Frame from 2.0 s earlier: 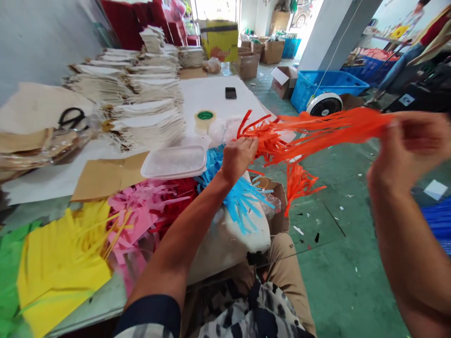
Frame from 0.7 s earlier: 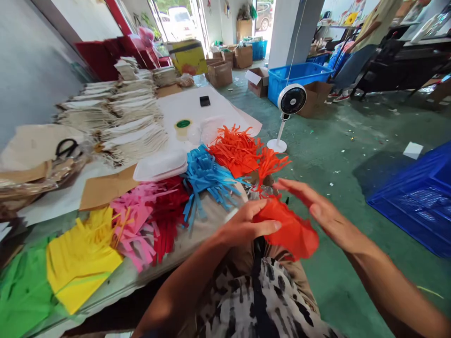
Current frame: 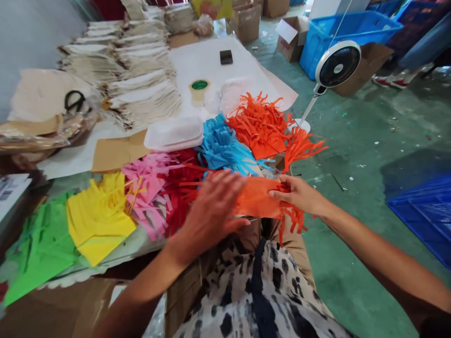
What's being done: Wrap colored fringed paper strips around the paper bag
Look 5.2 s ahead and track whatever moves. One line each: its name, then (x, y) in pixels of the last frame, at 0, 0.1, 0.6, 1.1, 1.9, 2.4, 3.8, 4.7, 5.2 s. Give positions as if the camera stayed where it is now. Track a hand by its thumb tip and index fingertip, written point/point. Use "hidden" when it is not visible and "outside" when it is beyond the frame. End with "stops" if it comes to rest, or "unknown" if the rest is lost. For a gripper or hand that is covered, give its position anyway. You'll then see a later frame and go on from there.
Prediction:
left hand: (246, 217)/(244, 179) (263, 234)/(266, 198) (259, 226)/(263, 210) (244, 195)/(241, 201) (253, 196)/(262, 196) (242, 205)/(252, 202) (252, 216)/(251, 208) (244, 200)/(240, 201) (226, 206)/(233, 210)
right hand: (268, 192)/(278, 192) (269, 191)/(276, 189) (278, 215)/(266, 208) (267, 191)/(275, 199) (307, 184)/(310, 179) (269, 213)/(261, 195) (278, 210)/(273, 206) (270, 192)/(276, 193) (287, 206)/(276, 198)

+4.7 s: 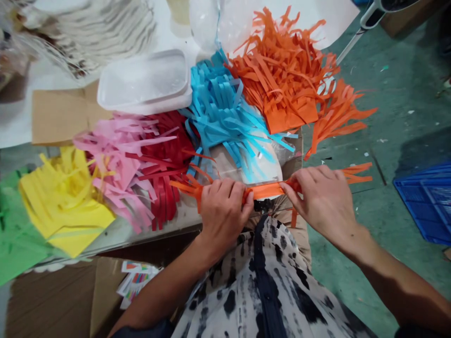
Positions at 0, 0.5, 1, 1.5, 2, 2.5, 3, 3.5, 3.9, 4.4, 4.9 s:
orange fringed paper sheet: (266, 191) (267, 193) (275, 190) (270, 187) (273, 187) (274, 190) (273, 189) (270, 189) (270, 188) (271, 197) (282, 214)
left hand: (250, 191)/(245, 192) (227, 201)/(237, 207) (269, 198)/(272, 193) (255, 188)/(249, 193) (263, 191)/(269, 187) (254, 199)/(261, 196) (266, 193)/(264, 190) (257, 189)/(257, 194) (253, 187)/(251, 188) (267, 212)/(271, 200) (277, 227)/(281, 217)
right hand: (287, 183)/(294, 184) (308, 203)/(295, 193) (290, 196)/(284, 192) (290, 186)/(293, 185) (288, 194)/(273, 193) (292, 195)/(289, 195) (282, 191)/(282, 189) (284, 188)/(285, 188) (287, 184)/(291, 183) (282, 208)/(274, 204) (298, 215)/(284, 215)

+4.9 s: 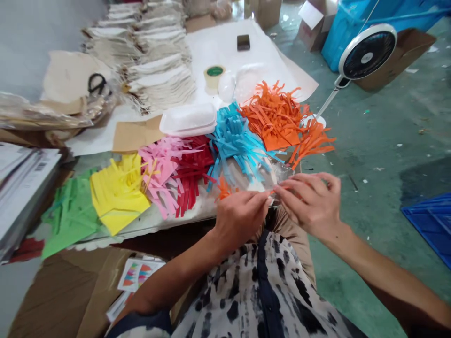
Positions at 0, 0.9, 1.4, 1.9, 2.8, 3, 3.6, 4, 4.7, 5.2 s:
orange fringed paper sheet: (271, 193) (240, 191) (210, 182) (209, 187) (233, 192) (232, 191) (239, 191) (246, 190) (294, 168) (336, 111)
left hand: (268, 201)/(272, 198) (239, 168)/(235, 172) (201, 155)/(201, 157) (194, 161)/(197, 161) (235, 177)/(235, 180) (239, 180)/(239, 183) (249, 182)/(249, 185) (256, 183)/(256, 185) (286, 179)/(280, 189) (239, 153)/(241, 152)
right hand: (282, 195)/(273, 193) (235, 160)/(236, 165) (201, 120)/(203, 121) (197, 115)/(195, 114) (239, 176)/(240, 174) (239, 178)/(240, 178) (249, 184)/(251, 182) (258, 184)/(260, 180) (326, 133)/(325, 142) (318, 132)/(313, 124)

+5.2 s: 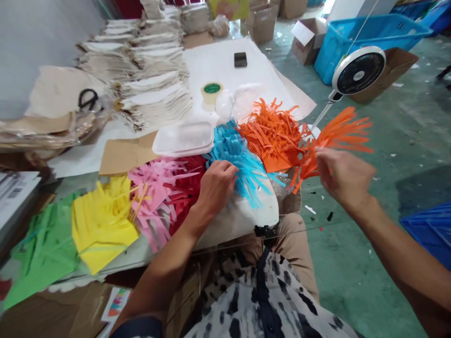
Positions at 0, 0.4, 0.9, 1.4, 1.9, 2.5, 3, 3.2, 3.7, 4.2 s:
orange fringed paper sheet: (338, 137) (319, 155) stops
blue fringed paper sheet: hidden hidden hidden hidden (222, 170) (221, 163) (260, 221) (294, 272) (296, 309) (290, 285)
left hand: (238, 177)/(240, 176) (224, 176)/(227, 177) (206, 160)/(206, 157) (202, 173)/(206, 170) (212, 173)/(216, 170) (211, 167)/(217, 168) (183, 182)/(196, 174) (299, 278)/(294, 254) (295, 308)/(316, 301) (262, 299)/(271, 282)
right hand: (322, 160)/(316, 150) (256, 186)/(253, 183) (229, 179)/(229, 177) (225, 176)/(228, 179) (222, 169)/(225, 172) (231, 154)/(235, 153) unknown

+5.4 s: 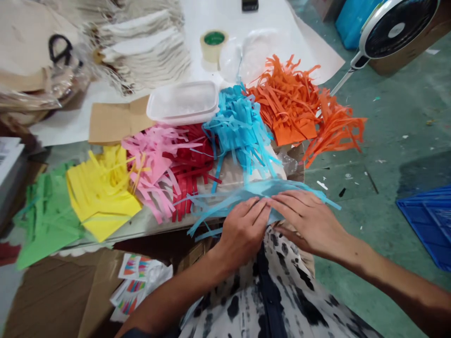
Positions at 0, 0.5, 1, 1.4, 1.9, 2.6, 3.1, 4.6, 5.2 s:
blue fringed paper sheet: (264, 192) (260, 195) (258, 196) (259, 196) (270, 197) (254, 199) (267, 198) (272, 195) (271, 202)
left hand: (263, 220)/(273, 207) (247, 201)/(245, 205) (244, 197)/(241, 203) (245, 197)/(247, 190) (258, 212)/(273, 204) (216, 212)/(226, 207) (257, 214)/(259, 205) (275, 224)/(278, 202) (267, 222)/(274, 207)
right hand: (279, 221)/(272, 201) (276, 195)/(279, 197) (272, 191)/(279, 193) (271, 190)/(278, 190) (321, 194)/(310, 180) (279, 214)/(271, 205) (287, 209)/(282, 205) (283, 209)/(278, 200) (289, 212)/(279, 206)

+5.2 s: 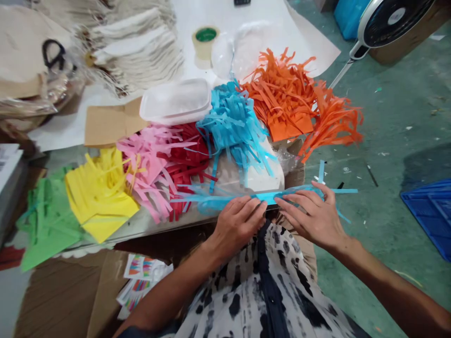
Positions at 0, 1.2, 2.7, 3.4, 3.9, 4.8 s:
blue fringed paper sheet: (268, 198) (265, 197) (256, 199) (265, 193) (265, 190) (270, 189)
left hand: (265, 219)/(271, 204) (250, 197)/(245, 200) (214, 201)/(224, 198) (255, 194)/(257, 193) (255, 190)/(252, 190) (250, 186)/(253, 183)
right hand: (286, 208)/(276, 203) (281, 196)/(284, 195) (285, 209)/(273, 200) (277, 199)/(272, 194) (278, 192)/(279, 190) (291, 189)/(290, 185)

